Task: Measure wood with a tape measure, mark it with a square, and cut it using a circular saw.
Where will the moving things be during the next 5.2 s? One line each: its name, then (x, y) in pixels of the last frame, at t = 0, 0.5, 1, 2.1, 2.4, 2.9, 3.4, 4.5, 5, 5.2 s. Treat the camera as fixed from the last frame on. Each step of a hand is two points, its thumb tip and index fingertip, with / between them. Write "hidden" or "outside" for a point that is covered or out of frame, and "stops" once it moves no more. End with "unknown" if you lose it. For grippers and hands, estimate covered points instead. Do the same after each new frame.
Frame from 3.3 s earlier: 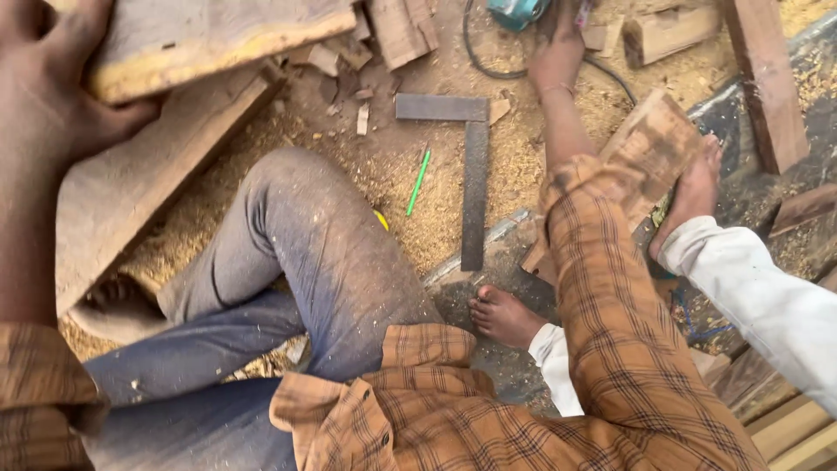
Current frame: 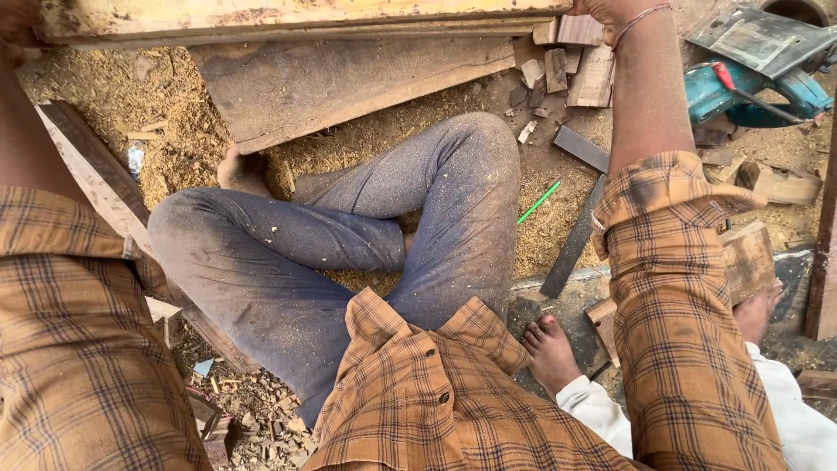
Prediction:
yellow-edged dark wooden plank: hidden hidden (332, 17) (341, 93) (340, 101) (345, 108) (455, 89) hidden hidden hidden

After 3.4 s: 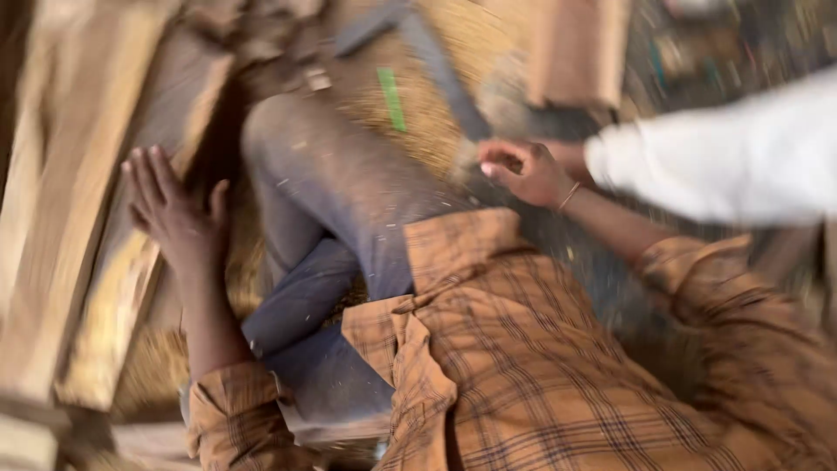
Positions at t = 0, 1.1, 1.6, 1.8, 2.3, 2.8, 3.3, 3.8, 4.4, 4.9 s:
yellow-edged dark wooden plank: (146, 229) hidden hidden hidden (98, 370) stops
pale narrow wooden plank: hidden hidden hidden hidden (626, 225) (423, 189) (275, 344) (313, 334) (315, 347) (313, 343)
right hand: (487, 166)/(486, 146) (457, 161)/(451, 182) (473, 181)/(472, 197) (489, 179)/(489, 197) (505, 217)/(495, 199) (468, 252)/(439, 223) (282, 399)/(220, 404) (355, 130)/(354, 97) (408, 143)/(405, 118) (369, 193)/(361, 180)

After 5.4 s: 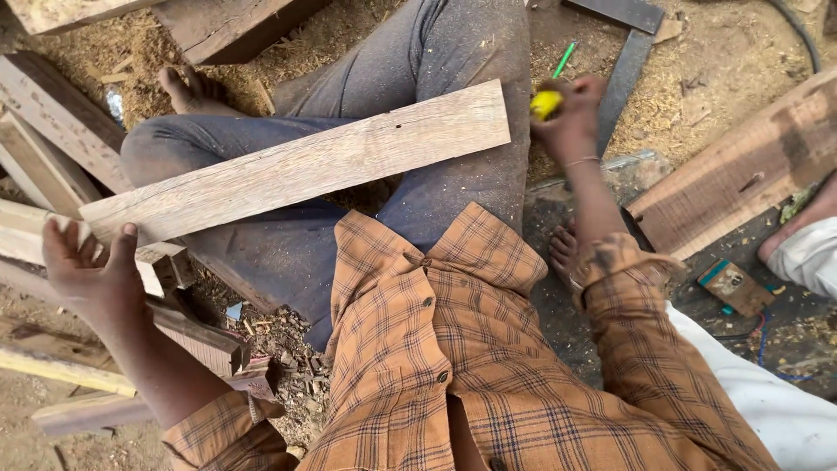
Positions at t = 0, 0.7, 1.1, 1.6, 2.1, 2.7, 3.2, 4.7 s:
pale narrow wooden plank: (301, 164) (297, 167) (309, 160) (317, 160) (281, 186) (281, 186) (288, 173) (274, 176)
yellow tape measure: (545, 103) (553, 133) (593, 99) (611, 68) (433, 198) (359, 216) (488, 90) (495, 83)
left hand: (130, 236)/(51, 225) (432, 181)/(399, 103) (428, 160)/(457, 81) (457, 168)/(470, 81) (387, 174)/(399, 150) (322, 246)/(308, 240) (72, 255)/(81, 256) (74, 199)/(65, 203)
right hand: (537, 109)/(542, 89) (539, 126)/(562, 114) (613, 84)/(600, 68) (636, 67)/(618, 51) (438, 169)/(418, 150) (344, 246)/(337, 187) (535, 64)/(535, 49) (484, 88)/(491, 83)

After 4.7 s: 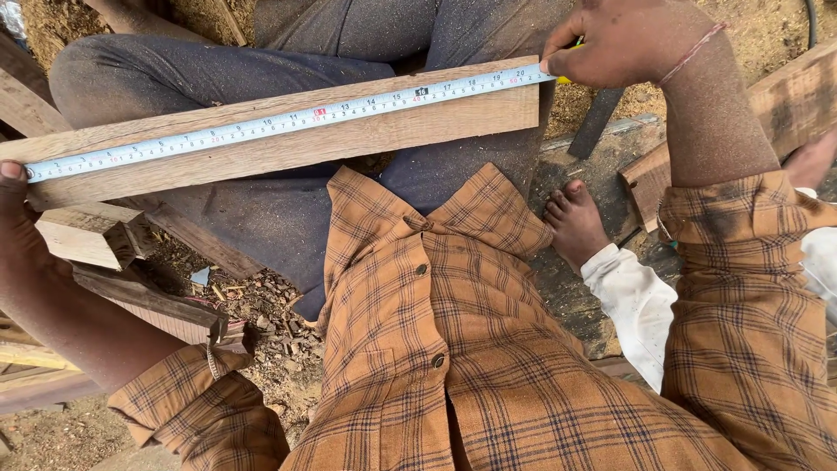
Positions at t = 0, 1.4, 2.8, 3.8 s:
pale narrow wooden plank: (275, 136) (331, 114) stops
yellow tape measure: (570, 63) (560, 126) (574, 140) (574, 140)
metal try square: (598, 118) (598, 118) (481, 101) (480, 106)
left hand: (26, 158)/(6, 159) (443, 158)/(492, 76) (484, 129)/(537, 46) (477, 128)/(535, 53)
right hand: (551, 64)/(553, 58) (566, 101)/(591, 84) (520, 192)/(551, 152) (546, 108)/(584, 51)

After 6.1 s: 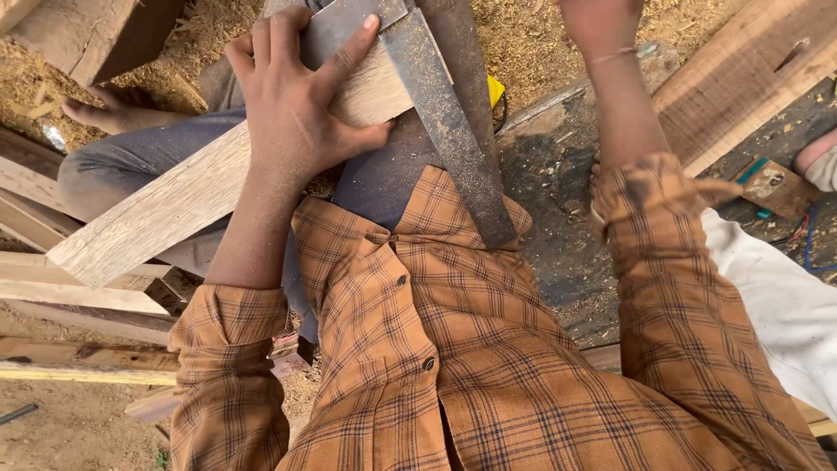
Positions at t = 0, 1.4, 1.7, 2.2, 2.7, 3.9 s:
pale narrow wooden plank: (251, 164) (237, 164) (230, 173) (242, 163) (81, 84) (202, 210)
yellow tape measure: (494, 92) (494, 92) (494, 92) (494, 92) hidden (504, 46)
metal try square: (434, 98) (416, 83) (434, 69) outside outside outside
green pencil: hidden (470, 155) (487, 159) (594, 38) (427, 131) (530, 69)
left hand: (370, 130)/(364, 32) (359, 127)/(328, 22) (358, 130)/(261, 35) (302, 171)/(249, 40) outside (217, 256)/(165, 247)
right hand: outside (432, 162)/(454, 117) (443, 159)/(468, 134) (578, 23)/(605, 6) (400, 96)/(386, 20) (517, 56)/(525, 31)

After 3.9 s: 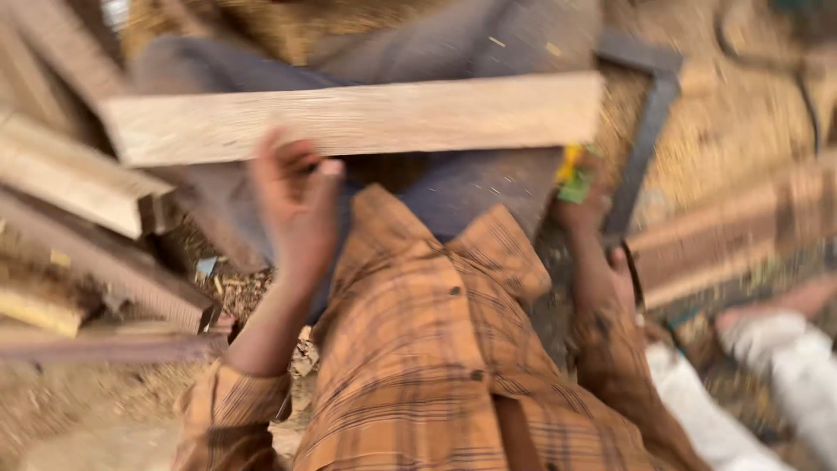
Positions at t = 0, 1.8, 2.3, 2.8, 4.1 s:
pale narrow wooden plank: (353, 120) hidden hidden hidden (299, 147)
yellow tape measure: (570, 162) (648, 125) (615, 135) (604, 129) (562, 145)
green pencil: (575, 187) (707, 81) (659, 89) (657, 86) (596, 144)
right hand: (570, 174)/(580, 162) (642, 99)/(648, 93) (604, 110)/(620, 102) (589, 112)/(615, 98) (571, 149)/(569, 144)

